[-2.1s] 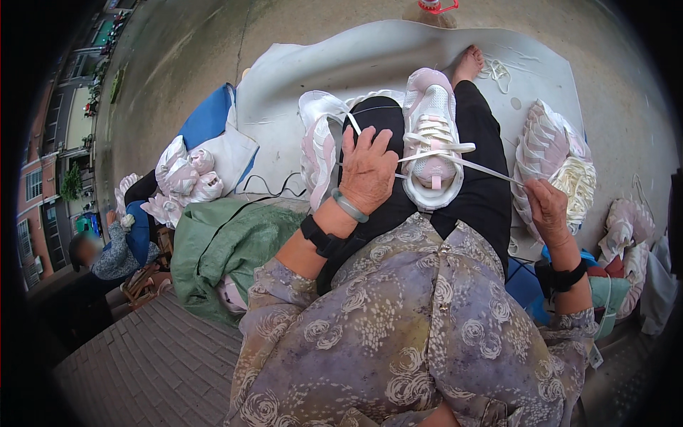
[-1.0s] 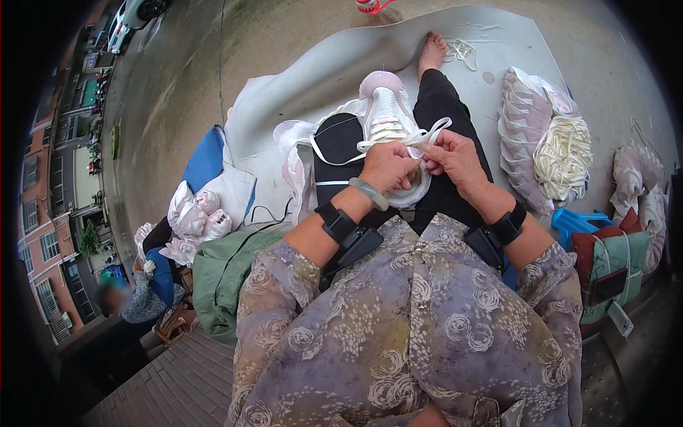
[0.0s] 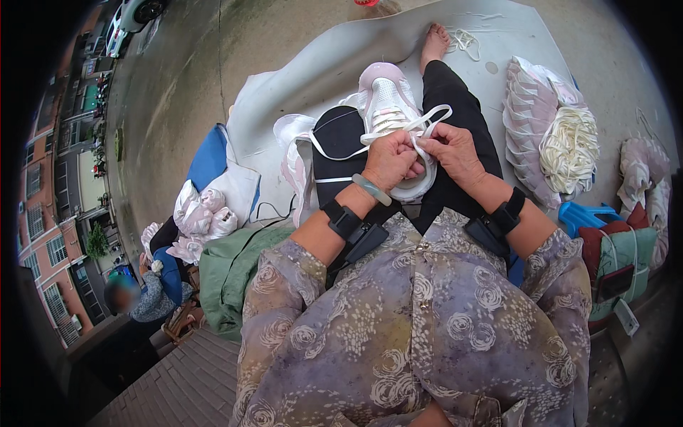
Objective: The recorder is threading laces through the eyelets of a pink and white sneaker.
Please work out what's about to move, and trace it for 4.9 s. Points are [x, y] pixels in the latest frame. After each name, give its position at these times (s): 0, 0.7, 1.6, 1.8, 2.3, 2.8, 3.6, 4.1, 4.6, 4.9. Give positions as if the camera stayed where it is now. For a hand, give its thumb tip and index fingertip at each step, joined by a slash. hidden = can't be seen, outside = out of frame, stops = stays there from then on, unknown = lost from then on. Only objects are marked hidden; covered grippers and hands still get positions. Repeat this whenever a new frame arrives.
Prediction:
white shoelace: [409, 129] [405, 136] [394, 147] [393, 142] [384, 144] [395, 136] [398, 130] [401, 142] [403, 142] [389, 143]
pink and white sneaker upper: [295, 157] [295, 157] [295, 157] [295, 157] [295, 157] [295, 157] [295, 157] [295, 157] [295, 157] [298, 180]
left hand: [417, 152]/[422, 149] [410, 160]/[411, 168] [358, 163]/[358, 162] [310, 159]/[307, 160] [357, 139]/[357, 153] [378, 140]/[380, 143] [387, 139]/[380, 135] [364, 145]/[368, 147] [309, 197]/[284, 191] [267, 208]/[266, 205]
right hand: [420, 140]/[425, 146] [432, 130]/[434, 133] [429, 160]/[429, 167] [414, 168]/[411, 170] [402, 159]/[402, 165] [403, 155]/[402, 166] [400, 155]/[396, 156] [463, 172]/[466, 180] [457, 156]/[466, 154] [441, 145]/[445, 144]

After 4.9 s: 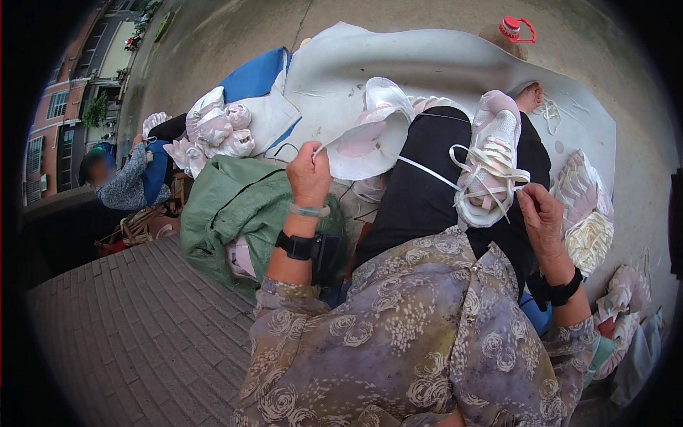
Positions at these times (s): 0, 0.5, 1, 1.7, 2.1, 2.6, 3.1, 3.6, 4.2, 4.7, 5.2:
pink and white sneaker upper: [365, 144] [410, 88] [402, 93] [488, 175] [488, 171] [486, 167] [486, 162] stops
white shoelace: hidden hidden hidden hidden hidden hidden hidden hidden hidden [594, 218] [510, 195]
left hand: [325, 154]/[325, 151] [362, 43]/[366, 33] [383, 144]/[392, 159] [449, 194]/[436, 188] [455, 187]/[445, 179] [463, 184]/[454, 168] [462, 177]/[457, 163] [435, 160]/[441, 154] [392, 120]/[393, 125] [539, 165]/[546, 180] [448, 178]/[446, 182]
right hand: [521, 192]/[524, 193] [388, 155]/[392, 143] [405, 151]/[409, 152] [529, 198]/[509, 185] [519, 202]/[509, 194] [498, 203]/[516, 180] [489, 201]/[502, 180] [549, 216]/[553, 211] [563, 232]/[560, 230] [534, 207]/[544, 202] [581, 209]/[586, 204]

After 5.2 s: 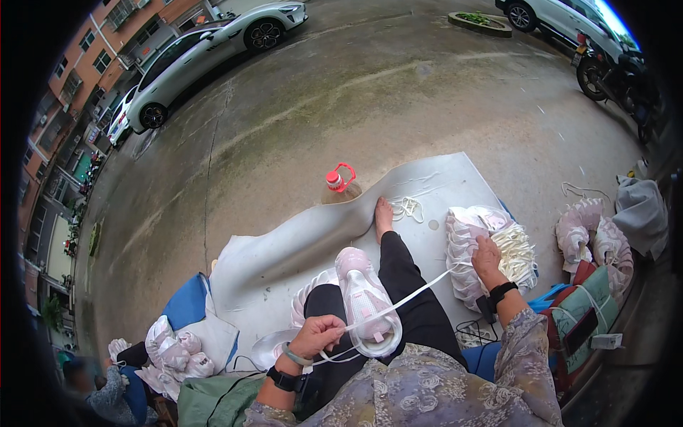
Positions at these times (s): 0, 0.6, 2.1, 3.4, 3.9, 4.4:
pink and white sneaker upper: [367, 301] [367, 301] [368, 296] [377, 298] [383, 294] [381, 291]
white shoelace: [403, 301] [389, 290] [368, 288] [380, 283] [378, 269] [377, 269]
left hand: [342, 328]/[344, 331] [362, 310]/[363, 311] [364, 295]/[357, 292] [373, 294]/[367, 287] [377, 280]/[375, 279] [378, 281]/[374, 276]
right hand: [477, 248]/[478, 241] [421, 270]/[422, 273] [380, 289]/[379, 286] [391, 282]/[391, 281] [384, 275]/[387, 276] [385, 275]/[389, 274]

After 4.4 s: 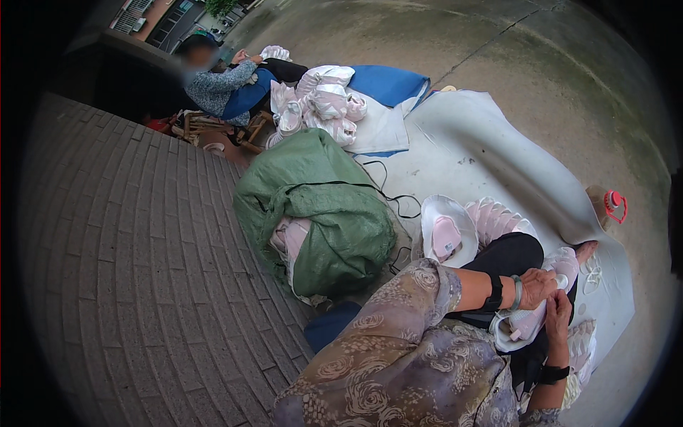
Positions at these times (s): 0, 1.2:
left hand: [546, 295]/[549, 289] [524, 281]/[536, 279]
right hand: [550, 298]/[552, 301] [563, 321]/[568, 316]

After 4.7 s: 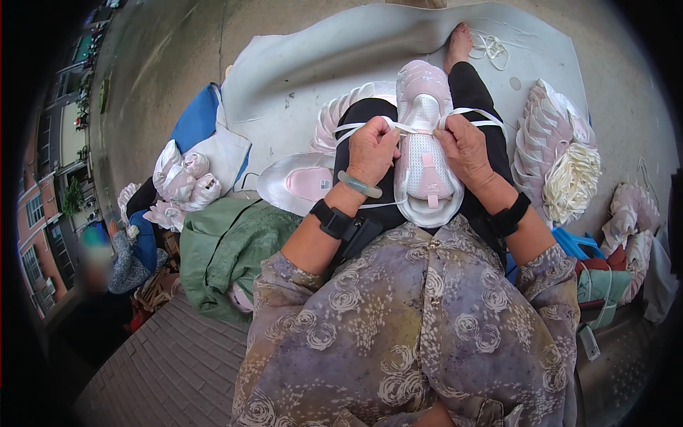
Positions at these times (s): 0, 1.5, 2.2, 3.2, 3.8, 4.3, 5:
white shoelace: [418, 130] [410, 135] [392, 122] [421, 137] [430, 139] [415, 132] [446, 146]
left hand: [398, 132]/[392, 139] [408, 150]/[400, 144] [425, 154]/[414, 143] [413, 148]/[397, 133] [387, 113]/[385, 101] [375, 113]/[371, 125] [411, 118]/[402, 125]
right hand: [440, 133]/[446, 129] [419, 146]/[422, 143] [427, 146]/[431, 138] [445, 158]/[447, 163] [522, 193]/[522, 181] [460, 165]/[457, 150] [544, 236]/[545, 238]

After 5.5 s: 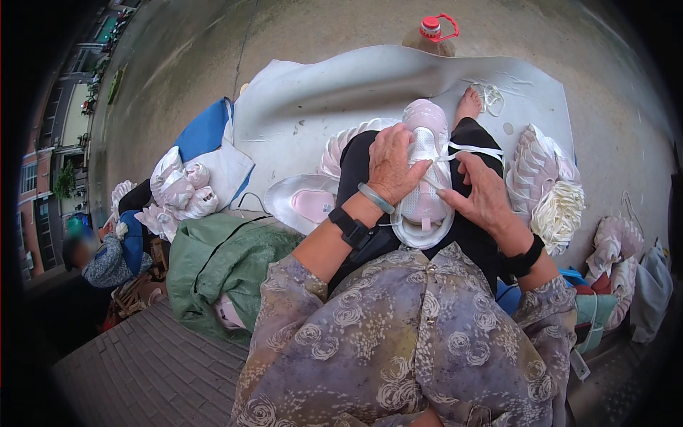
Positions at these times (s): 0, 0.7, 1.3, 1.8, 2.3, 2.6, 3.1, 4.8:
pink and white sneaker upper: [424, 174] [431, 174] [439, 170] [427, 175] [429, 176] [429, 176] [427, 173] [438, 176]
white shoelace: [442, 160] [457, 169] [487, 159] [424, 170] [425, 173] [433, 165] [436, 163] [440, 170]
left hand: [426, 162]/[412, 139] [437, 171]/[425, 126] [457, 176]/[454, 171] [368, 201]/[359, 205] [311, 192]/[304, 183] [408, 176]/[406, 164] [420, 181]/[415, 164] [208, 204]/[213, 194]
right hand: [445, 195]/[460, 158] [454, 185]/[458, 159] [470, 177]/[461, 168] [446, 192]/[454, 152] [458, 156]/[457, 160] [460, 153]/[459, 146] [464, 159]/[458, 150] [607, 233]/[609, 228]

